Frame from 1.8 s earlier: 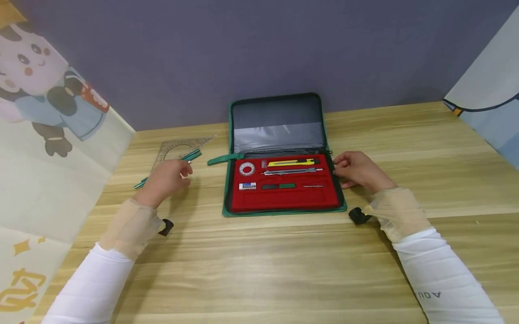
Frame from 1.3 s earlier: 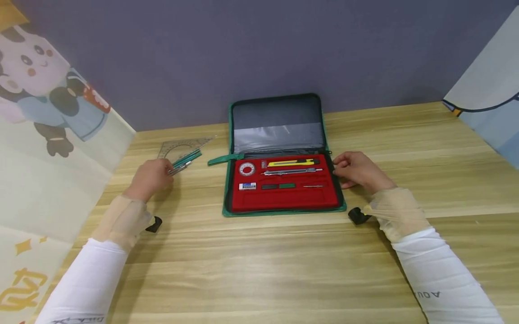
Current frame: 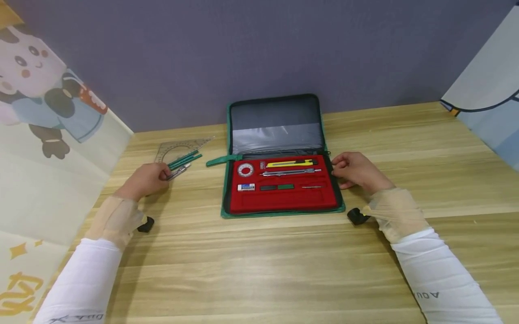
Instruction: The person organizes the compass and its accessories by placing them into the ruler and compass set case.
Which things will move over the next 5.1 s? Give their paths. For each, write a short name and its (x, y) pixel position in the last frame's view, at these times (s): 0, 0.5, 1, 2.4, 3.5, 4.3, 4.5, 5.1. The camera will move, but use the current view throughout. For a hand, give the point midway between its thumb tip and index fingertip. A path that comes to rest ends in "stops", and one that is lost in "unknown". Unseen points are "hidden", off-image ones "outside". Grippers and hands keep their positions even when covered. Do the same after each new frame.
silver drawing compass: (173, 176) (174, 182) (180, 185) (248, 179) (293, 176) stops
left hand: (168, 179) (173, 187) (176, 190) (242, 183) (290, 179) (296, 178) stops

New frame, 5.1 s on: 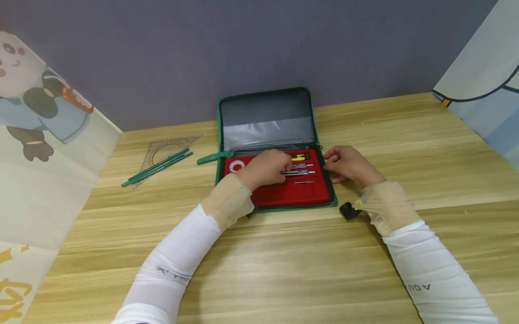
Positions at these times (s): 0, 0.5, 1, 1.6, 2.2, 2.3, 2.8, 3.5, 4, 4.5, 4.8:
left hand: (288, 175) (288, 175) (288, 175) (289, 175) (257, 162) (247, 162) (205, 166) (163, 171) (154, 170) stops

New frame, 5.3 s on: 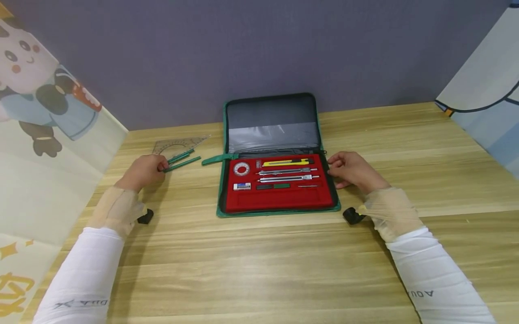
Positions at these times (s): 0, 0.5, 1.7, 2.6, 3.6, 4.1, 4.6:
green pencil: (168, 170) (177, 168) (235, 179) (270, 194) (279, 201) stops
left hand: (162, 171) (174, 171) (233, 180) (267, 195) (281, 202) (281, 202) (261, 190)

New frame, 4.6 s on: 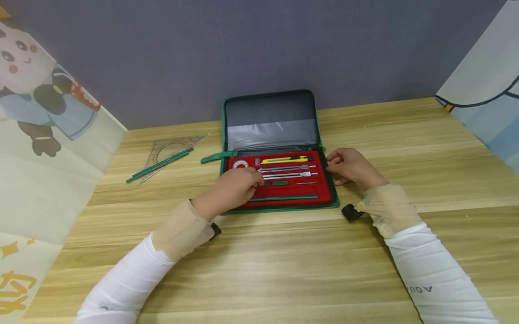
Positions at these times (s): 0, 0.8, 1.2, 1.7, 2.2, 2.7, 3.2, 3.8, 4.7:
left hand: (260, 188) (203, 175) (178, 167) (162, 167) (158, 167) (158, 167) (158, 167) (159, 170) (161, 172)

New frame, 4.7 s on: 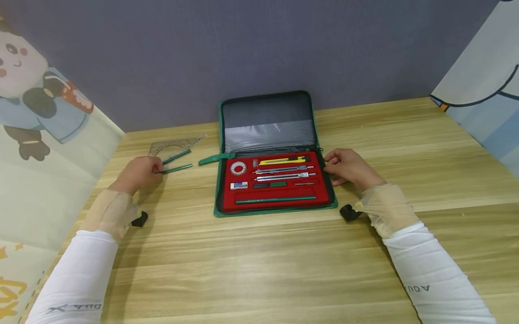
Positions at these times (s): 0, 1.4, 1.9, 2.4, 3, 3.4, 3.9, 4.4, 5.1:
green pencil: (161, 172) (173, 171) (195, 175) (220, 183) (249, 187) (265, 194) (273, 196) stops
left hand: (158, 174) (171, 173) (195, 175) (218, 184) (246, 190) (260, 196) (271, 198) (279, 197) (274, 197)

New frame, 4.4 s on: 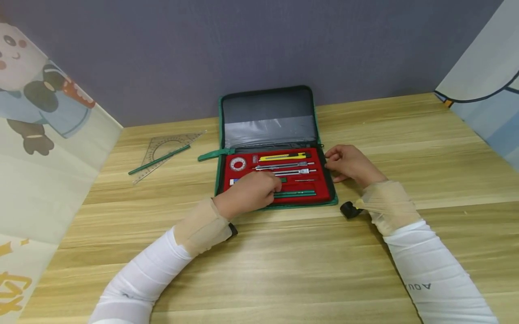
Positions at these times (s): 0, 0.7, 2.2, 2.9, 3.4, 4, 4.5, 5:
green pencil: (160, 159) (160, 159) (160, 159) (160, 159) (162, 158) (164, 158) (184, 153) (213, 158)
left hand: (279, 194) (273, 193) (176, 158) (162, 158) (162, 159) (165, 157) (186, 153) (215, 159)

